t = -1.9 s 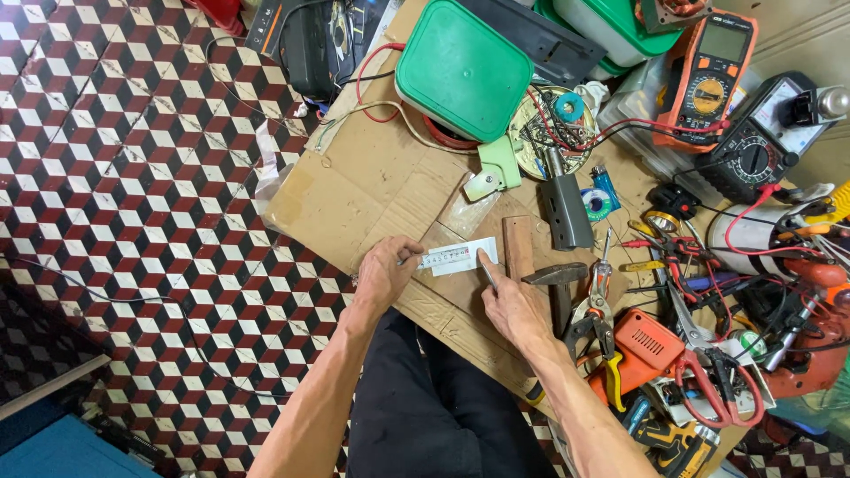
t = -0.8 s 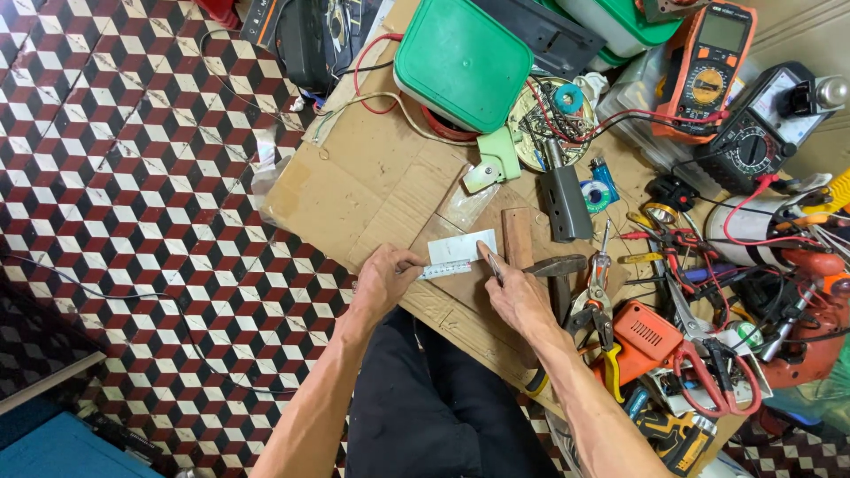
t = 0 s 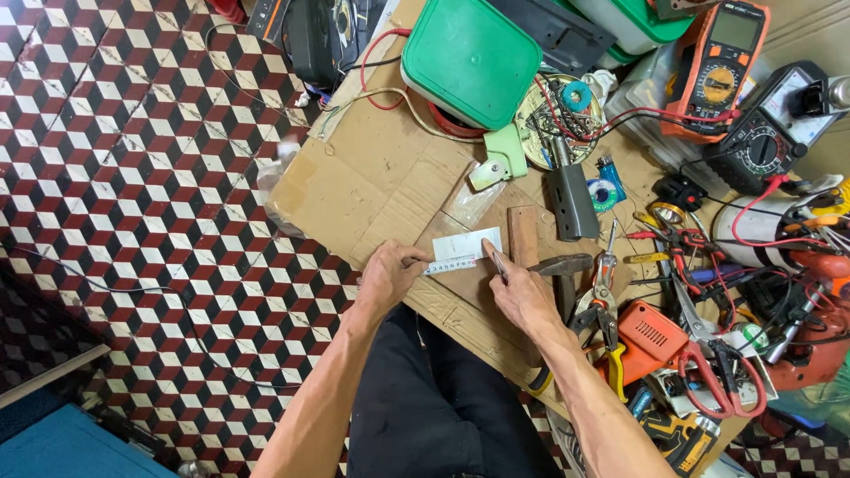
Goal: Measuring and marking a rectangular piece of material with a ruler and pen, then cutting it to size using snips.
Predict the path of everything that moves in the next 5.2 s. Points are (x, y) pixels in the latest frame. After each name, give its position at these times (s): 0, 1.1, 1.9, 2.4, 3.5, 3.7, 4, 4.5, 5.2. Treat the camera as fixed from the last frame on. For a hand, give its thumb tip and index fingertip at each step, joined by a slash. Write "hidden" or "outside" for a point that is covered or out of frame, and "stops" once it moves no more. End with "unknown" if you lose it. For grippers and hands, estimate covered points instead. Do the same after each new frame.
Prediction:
metal scriber with loop handle: (501, 271) (500, 272) (500, 273) (529, 289) (513, 274) stops
right hand: (499, 281)/(489, 240) (497, 282)/(488, 239) (496, 284)/(489, 240) (505, 267)/(501, 254) (489, 267)/(486, 258) stops

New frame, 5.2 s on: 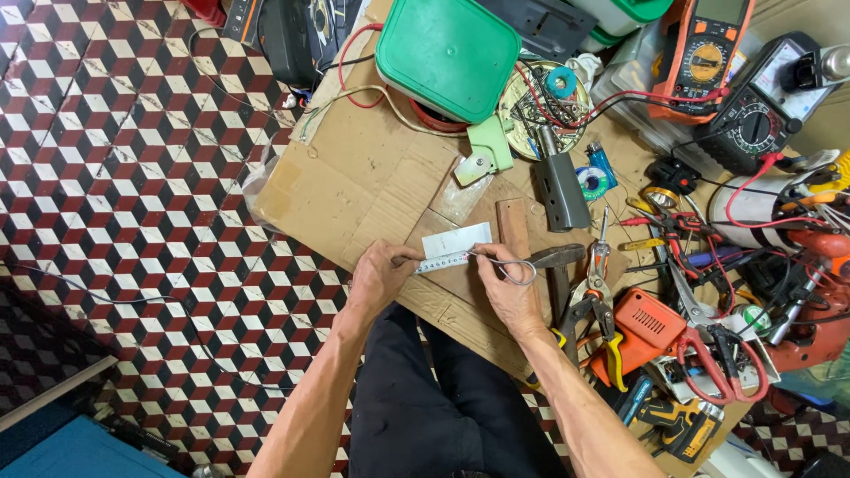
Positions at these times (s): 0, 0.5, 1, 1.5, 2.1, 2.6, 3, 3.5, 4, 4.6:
measuring ruler strip: (429, 264) (429, 264) (366, 197) (365, 201) (389, 190) (412, 278) (460, 288) (459, 259) (462, 269) (468, 267)
metal scriber with loop handle: (505, 264) (503, 265) (503, 268) (501, 271) (502, 269) (483, 312) (477, 310) (491, 302) (473, 300) (475, 300)
left hand: (416, 264)/(419, 256) (415, 265)/(418, 256) (409, 215)/(400, 187) (446, 253)/(444, 230) (385, 213)/(379, 191) (425, 297)/(435, 286) (457, 291)/(477, 267) (459, 289)/(458, 244) stops
right hand: (481, 260)/(478, 250) (479, 261)/(476, 252) (479, 262)/(476, 253) (479, 264)/(478, 256) (482, 264)/(481, 255) (480, 313)/(479, 297) (468, 314)/(468, 311) (481, 304)/(478, 307) (461, 309)/(480, 307) (471, 319)/(485, 315)

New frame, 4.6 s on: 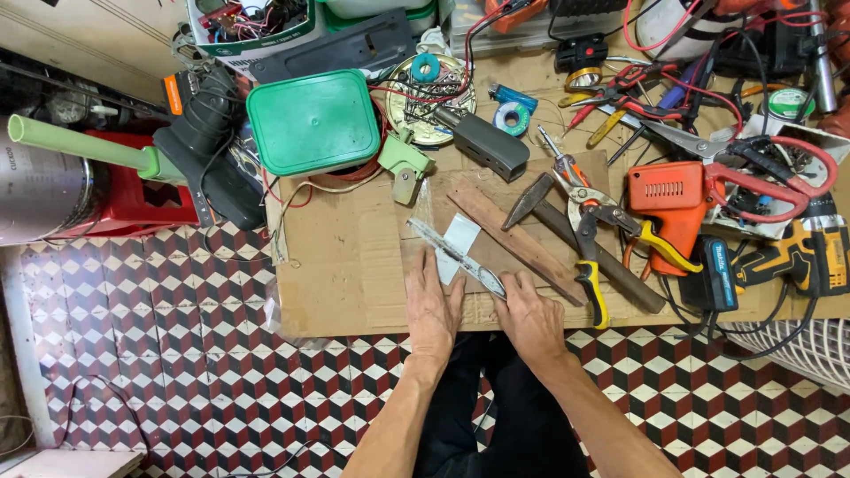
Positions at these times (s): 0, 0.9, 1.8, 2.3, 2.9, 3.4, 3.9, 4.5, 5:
metal scriber with loop handle: (486, 278) (484, 280) (485, 282) (486, 282) (490, 280) (488, 278) (490, 282) (528, 244) (476, 259)
right hand: (494, 295)/(503, 284) (497, 299)/(497, 278) (498, 297)/(502, 278) (498, 298)/(499, 278) (501, 295)/(504, 274) (502, 295)/(503, 274) (503, 296)/(504, 276) (506, 240)/(494, 244) (463, 258)/(460, 249)

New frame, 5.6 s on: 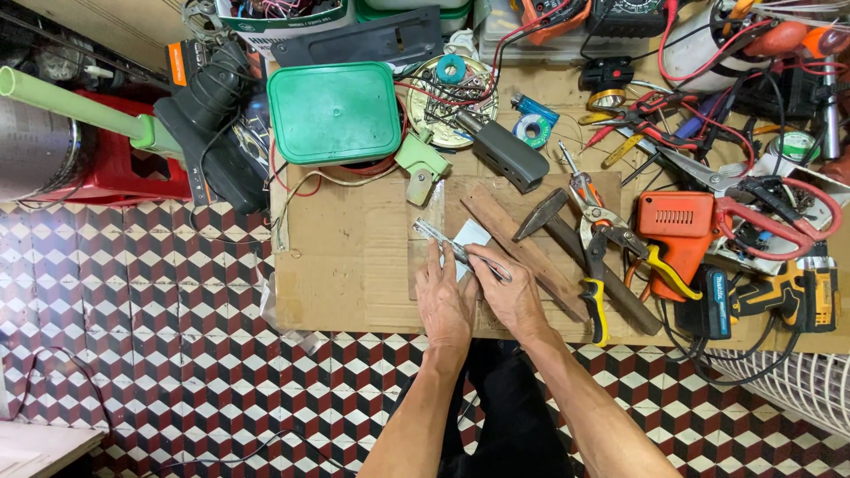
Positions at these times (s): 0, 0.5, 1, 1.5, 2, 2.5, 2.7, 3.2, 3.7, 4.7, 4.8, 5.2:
rectangular metal sheet: (466, 244) (466, 244) (466, 244) (466, 244) (458, 249) (445, 255) (475, 243) (478, 203) (422, 213) (392, 205) (395, 206) (406, 207)
measuring ruler strip: (456, 250) (456, 252) (461, 252) (460, 250) (475, 228) (557, 153) (555, 162) stops
metal scriber with loop handle: (486, 264) (483, 265) (504, 276) (498, 262) (507, 262) hidden hidden hidden hidden hidden hidden hidden
yellow-handled tin snips: (606, 236) (606, 236) (606, 236) (606, 236) (606, 236) (606, 236) (606, 236) (606, 236) (668, 275) (468, 246) stops
left hand: (474, 280)/(446, 243) (472, 278)/(446, 244) (476, 275)/(443, 242) (463, 278)/(435, 245) (454, 268)/(437, 263) (434, 261)/(431, 260) (462, 248)/(464, 243) (468, 215)/(473, 205) (402, 227)/(411, 211) (380, 227)/(383, 211) (385, 228)/(386, 210) (396, 227)/(399, 214)
right hand: (474, 261)/(471, 249) (473, 262)/(469, 251) (494, 274)/(489, 263) (512, 275)/(514, 269) (516, 280)/(526, 275) (602, 179)/(621, 156) (640, 200)/(677, 159) (609, 250)/(648, 220) (673, 303)/(676, 287) (479, 282)/(485, 245) stops

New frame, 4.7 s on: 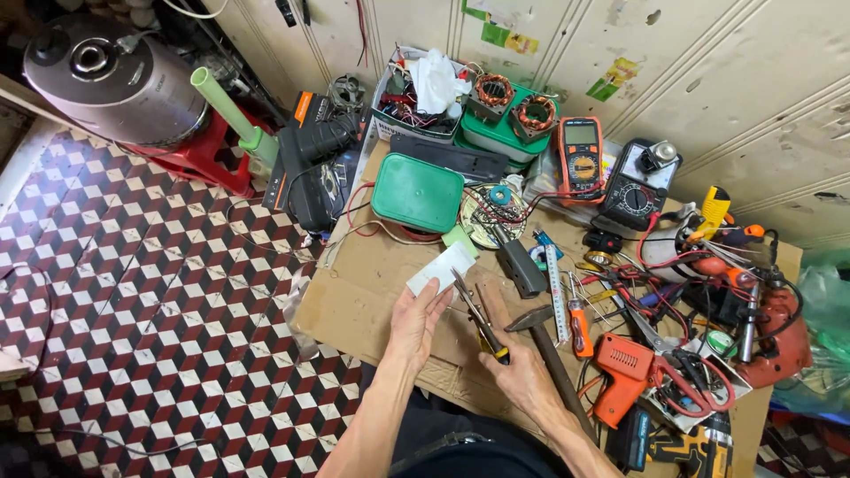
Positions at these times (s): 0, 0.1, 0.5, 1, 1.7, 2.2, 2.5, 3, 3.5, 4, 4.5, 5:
rectangular metal sheet: (441, 271) (442, 272) (447, 277) (464, 276) (464, 275) (463, 275) (462, 275) (459, 275) (456, 273) (460, 272) stops
left hand: (433, 282)/(434, 272) (436, 284)/(436, 273) (440, 288)/(442, 279) (458, 286)/(459, 277) (458, 283)/(458, 277) (456, 283)/(457, 275) (455, 285)/(456, 278) (450, 283)/(455, 277) (447, 281)/(452, 277) (452, 280)/(457, 275) (451, 279)/(457, 275) (453, 270)/(460, 269)

